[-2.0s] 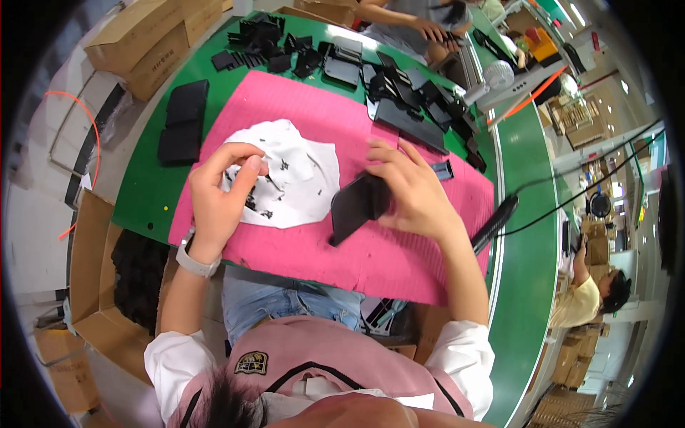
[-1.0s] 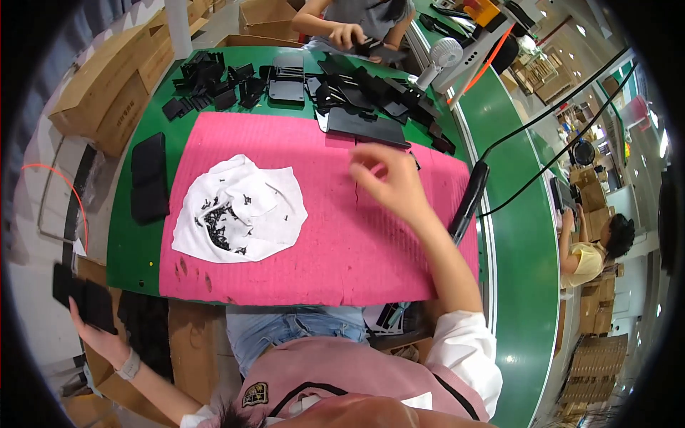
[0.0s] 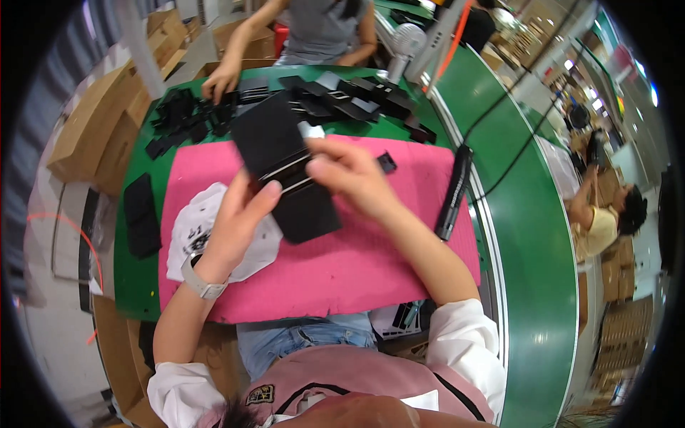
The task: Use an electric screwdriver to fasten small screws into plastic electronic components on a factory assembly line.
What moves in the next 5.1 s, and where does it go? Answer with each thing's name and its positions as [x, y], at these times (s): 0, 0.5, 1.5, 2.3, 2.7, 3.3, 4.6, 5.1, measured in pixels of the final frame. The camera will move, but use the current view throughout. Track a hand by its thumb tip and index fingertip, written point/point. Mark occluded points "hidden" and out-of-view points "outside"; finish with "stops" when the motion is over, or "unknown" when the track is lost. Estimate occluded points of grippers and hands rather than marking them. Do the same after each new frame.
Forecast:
black folding plastic stand: [285, 171] [290, 210] [274, 194] [311, 226] stops
small black plastic hinge cover: hidden [417, 121] [288, 194] [309, 227] [312, 225] stops
left hand: [269, 187]/[268, 161] [278, 219]/[284, 196] [273, 211]/[273, 184] [263, 226]/[251, 209] [211, 245]/[203, 235] [198, 225]/[194, 225] [184, 216]/[188, 225] [183, 224]/[186, 231]
right hand: [314, 164]/[300, 143] [419, 113]/[423, 106] [310, 190]/[314, 189] [327, 221]/[321, 205] [327, 217]/[328, 204] [321, 213]/[326, 198] [315, 332]/[308, 329] [306, 326]/[309, 325]

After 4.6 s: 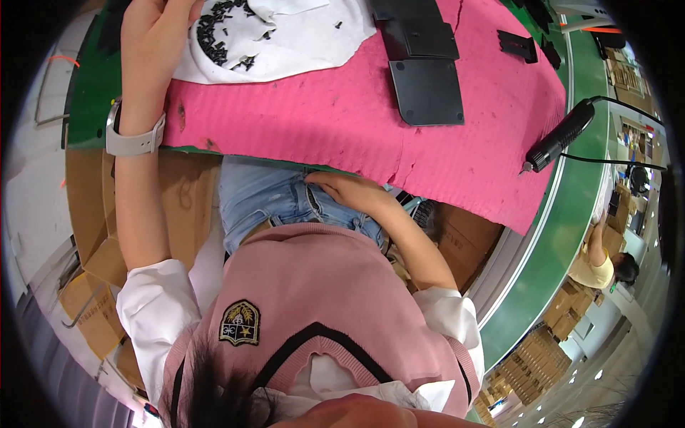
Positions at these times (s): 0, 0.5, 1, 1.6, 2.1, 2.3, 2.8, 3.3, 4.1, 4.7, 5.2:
black folding plastic stand: [418, 45] [418, 45] [418, 45] [418, 45] [418, 45] [418, 45] [418, 45] [418, 45] [418, 45] [399, 56] [407, 54]
black electric screwdriver: [560, 136] [560, 136] [560, 136] [560, 136] [560, 136] [556, 133] [625, 103] hidden hidden hidden hidden
tiny black screw: hidden hidden hidden hidden hidden hidden hidden [439, 42] [414, 42] hidden hidden
left hand: outside outside/[185, 6] outside outside outside outside [416, 16]/[414, 37] [429, 41]/[438, 49] [409, 53]/[422, 44] [386, 39]/outside [394, 39]/[366, 11]
right hand: [318, 190]/[311, 184] [309, 179]/[311, 177] [307, 180]/[308, 178] [418, 174]/[425, 176] [499, 35]/[504, 28] [548, 119]/[572, 136] [626, 127]/[611, 50] unknown

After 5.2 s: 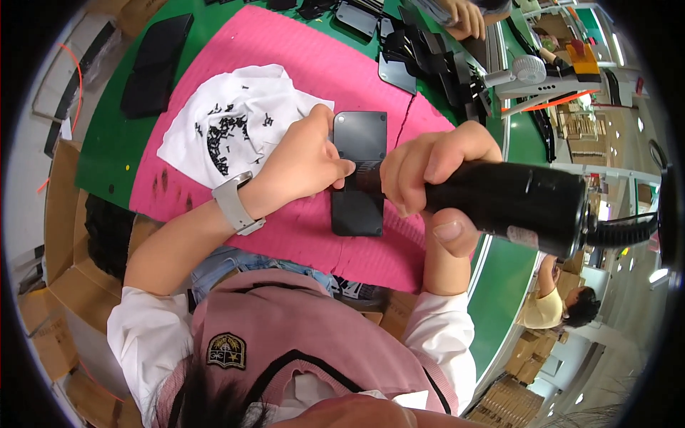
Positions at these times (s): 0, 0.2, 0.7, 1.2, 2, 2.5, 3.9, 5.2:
black electric screwdriver: [476, 197] [455, 201] [418, 202] [418, 199] [452, 212] [499, 179] [522, 193] [506, 161]
left hand: [349, 166]/[334, 140] [349, 160]/[336, 131] [351, 161]/[333, 135] [350, 160]/[335, 134] [354, 153]/[334, 131] [351, 111]/[384, 146] [361, 167]/[359, 172] [348, 194]/[357, 159]
right hand: [438, 239]/[440, 166] [427, 246]/[427, 173] [445, 230]/[433, 157] [441, 216]/[426, 152] [466, 221]/[445, 137] [543, 222]/[519, 147] [568, 237]/[554, 171] [504, 187]/[484, 135]

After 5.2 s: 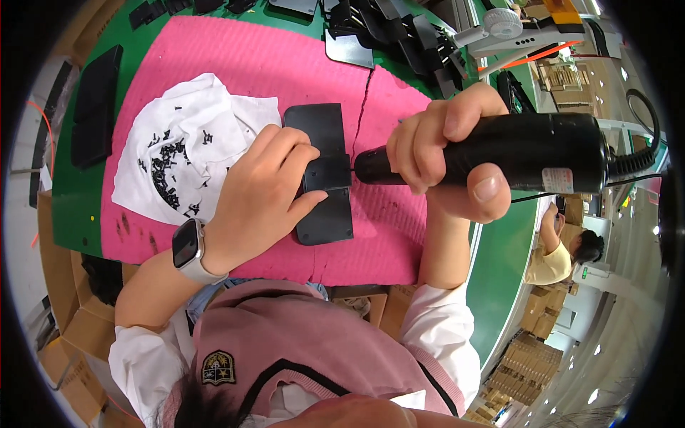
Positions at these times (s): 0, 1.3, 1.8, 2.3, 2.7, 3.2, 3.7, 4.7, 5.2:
black folding plastic stand: hidden [446, 67] [429, 57] [385, 35] [305, 109] [327, 151] [330, 141] [330, 161] [322, 182]
black electric screwdriver: [487, 155] [479, 175] [495, 185] stops
small black plastic hinge cover: hidden hidden hidden hidden hidden [453, 108] [403, 122] [336, 159] [330, 178]
right hand: [488, 182]/[455, 112] [462, 165]/[488, 151] [434, 77]/[447, 46] [406, 84]/[423, 43] [415, 110]/[424, 73] [468, 119]/[472, 92] [406, 133]/[423, 111] [341, 190]/[351, 166] [335, 201]/[339, 181]

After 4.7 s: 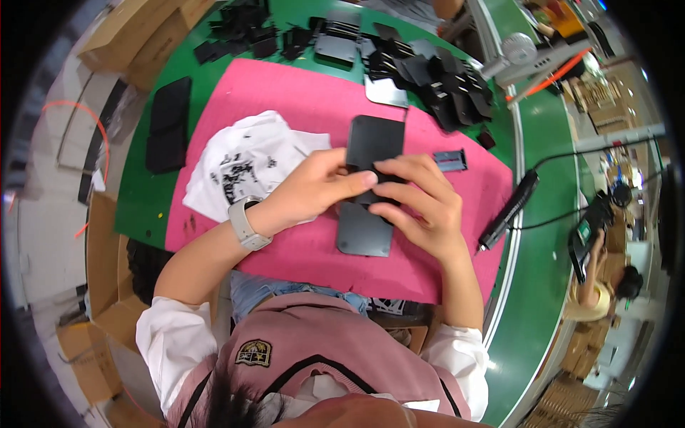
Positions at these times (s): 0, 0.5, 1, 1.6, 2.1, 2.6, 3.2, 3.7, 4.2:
black folding plastic stand: [370, 186] [365, 205] stops
black electric screwdriver: [510, 210] [510, 210] [511, 207] [505, 201] [539, 221] [513, 239] [510, 203] [497, 193] [498, 220]
small black plastic hinge cover: [377, 186] [372, 204] stops
left hand: [368, 173]/[374, 174] [253, 181]/[249, 164] [248, 167]/[239, 165] [243, 153]/[238, 153] [358, 174]/[367, 179] [360, 190]/[369, 189] [355, 191]/[343, 170] [356, 198]/[346, 178] [352, 180]/[337, 166]
right hand: [379, 210]/[386, 189] [376, 221]/[378, 204] [497, 190]/[518, 186] [500, 189]/[519, 184] [594, 274]/[593, 156] [555, 294]/[548, 204] [508, 220]/[488, 163] [453, 206]/[452, 170] [513, 246]/[490, 183]

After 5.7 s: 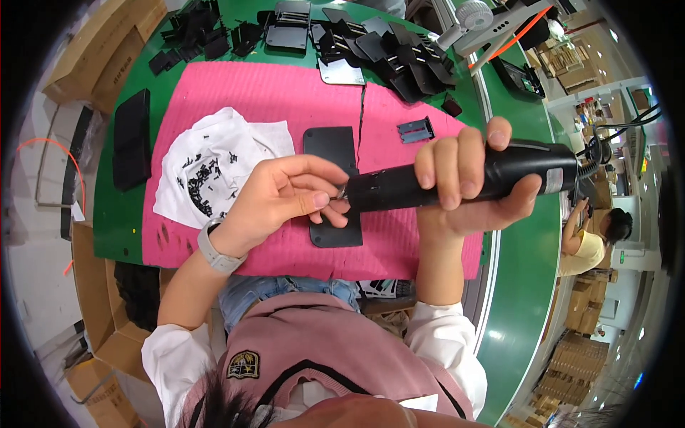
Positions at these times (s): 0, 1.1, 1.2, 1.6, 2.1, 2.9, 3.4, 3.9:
black folding plastic stand: [333, 186] [334, 186] [333, 188] [335, 187] [333, 181] [306, 212] [85, 292] hidden
black electric screwdriver: [466, 178] [413, 135] [410, 138] [409, 140] [467, 157] [473, 175] stops
left hand: [329, 191]/[341, 181] [321, 180]/[310, 171] [320, 181]/[309, 172] [322, 179]/[312, 169] [318, 206]/[306, 154] [271, 189]/[280, 193] [72, 296]/[75, 284] [63, 262]/[64, 252]
right hand: [547, 188]/[506, 133] [364, 159]/[363, 117] [364, 167]/[361, 120] [346, 182]/[351, 134] [444, 146]/[456, 116] [330, 242]/[346, 221] [394, 83]/[408, 60] [410, 58]/[411, 50]

